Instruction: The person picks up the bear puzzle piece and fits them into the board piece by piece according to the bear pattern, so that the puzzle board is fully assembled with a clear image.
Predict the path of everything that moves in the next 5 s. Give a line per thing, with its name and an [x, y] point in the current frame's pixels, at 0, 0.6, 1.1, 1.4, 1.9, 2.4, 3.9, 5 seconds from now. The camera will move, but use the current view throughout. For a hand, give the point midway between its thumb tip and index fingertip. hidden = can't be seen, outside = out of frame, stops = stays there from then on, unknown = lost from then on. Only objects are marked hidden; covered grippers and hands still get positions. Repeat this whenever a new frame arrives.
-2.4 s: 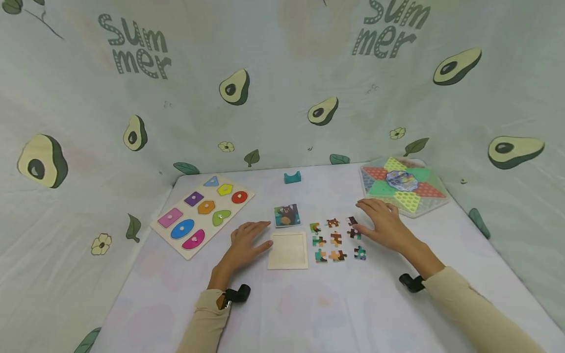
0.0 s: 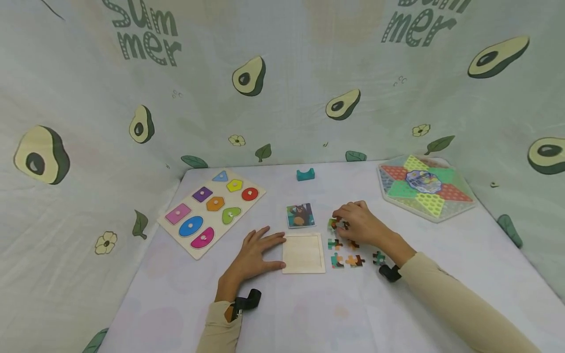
yellow-green corner puzzle piece: [334, 224] [326, 226] [316, 231] [311, 233] [304, 236] [298, 238] [290, 240] [291, 241]
right hand: [337, 225] [329, 230] [320, 233] [316, 236] [307, 240] [301, 240] [293, 247] [338, 231]

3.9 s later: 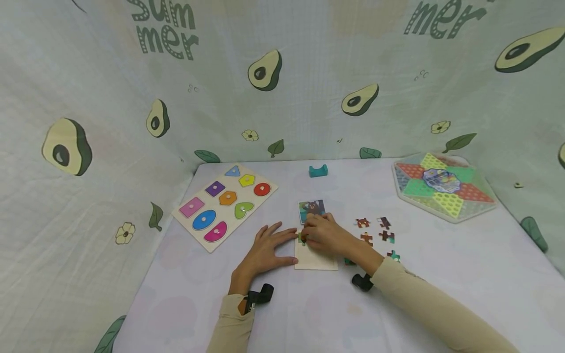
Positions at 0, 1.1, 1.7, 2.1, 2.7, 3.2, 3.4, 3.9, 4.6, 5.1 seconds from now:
brown bear-face puzzle piece: [363, 223] [363, 223] [363, 223] [363, 223] [363, 222] [364, 220] [360, 220] [350, 224] [340, 227] [333, 231]
right hand: [306, 243] [353, 229] [364, 225] [369, 224] [368, 224] [369, 222] [365, 223] [355, 227] [343, 231] [336, 235]

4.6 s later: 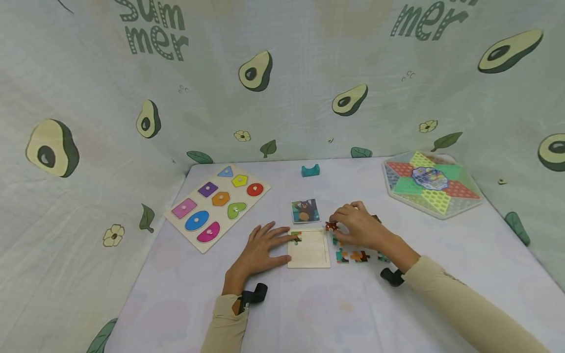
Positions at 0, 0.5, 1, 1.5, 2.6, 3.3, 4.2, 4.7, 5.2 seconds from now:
brown bear-face puzzle piece: [331, 226] [324, 230] [318, 231] [312, 232] [306, 235] [302, 237] [309, 240] stops
right hand: [334, 230] [328, 233] [321, 235] [315, 236] [310, 238] [309, 242] [349, 231] [370, 228] [378, 228]

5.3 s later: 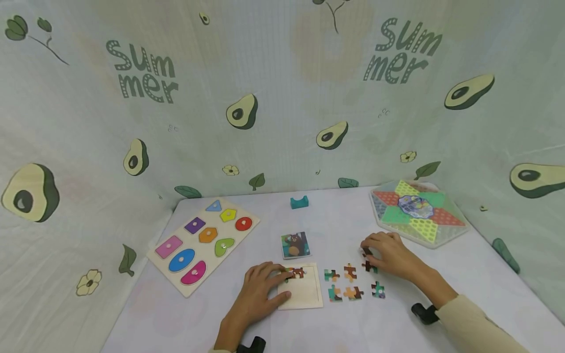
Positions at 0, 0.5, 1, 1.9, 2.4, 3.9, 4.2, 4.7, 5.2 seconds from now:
dark purple corner puzzle piece: [366, 251] [367, 252] [368, 251] [360, 247] [349, 251] [322, 263] [320, 265] [314, 268] [310, 268]
right hand: [369, 257] [371, 256] [371, 253] [362, 249] [353, 256] [324, 267] [321, 270] [315, 272] [311, 273]

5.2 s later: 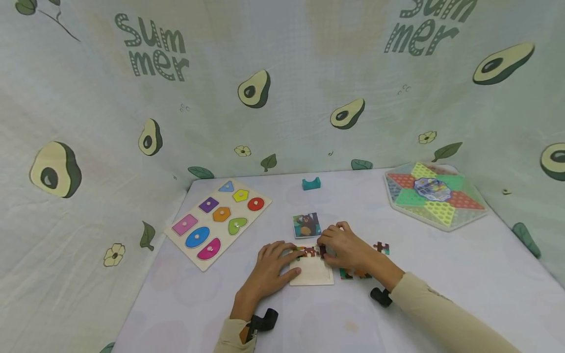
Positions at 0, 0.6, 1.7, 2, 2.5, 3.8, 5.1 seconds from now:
left hand: [304, 265] [304, 264] [318, 261] [319, 263] [316, 260] [314, 261] [320, 262]
right hand: [323, 255] [322, 258] [334, 238] [330, 249] [323, 256] [321, 256] [351, 253]

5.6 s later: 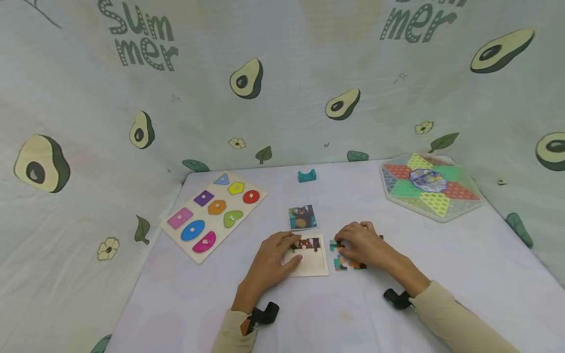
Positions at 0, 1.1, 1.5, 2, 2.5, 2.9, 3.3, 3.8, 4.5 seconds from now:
teal and brown edge puzzle piece: [335, 245] [323, 245] [309, 247] [298, 250] [295, 253] stops
right hand: [340, 249] [327, 247] [313, 251] [302, 253] [297, 256] stops

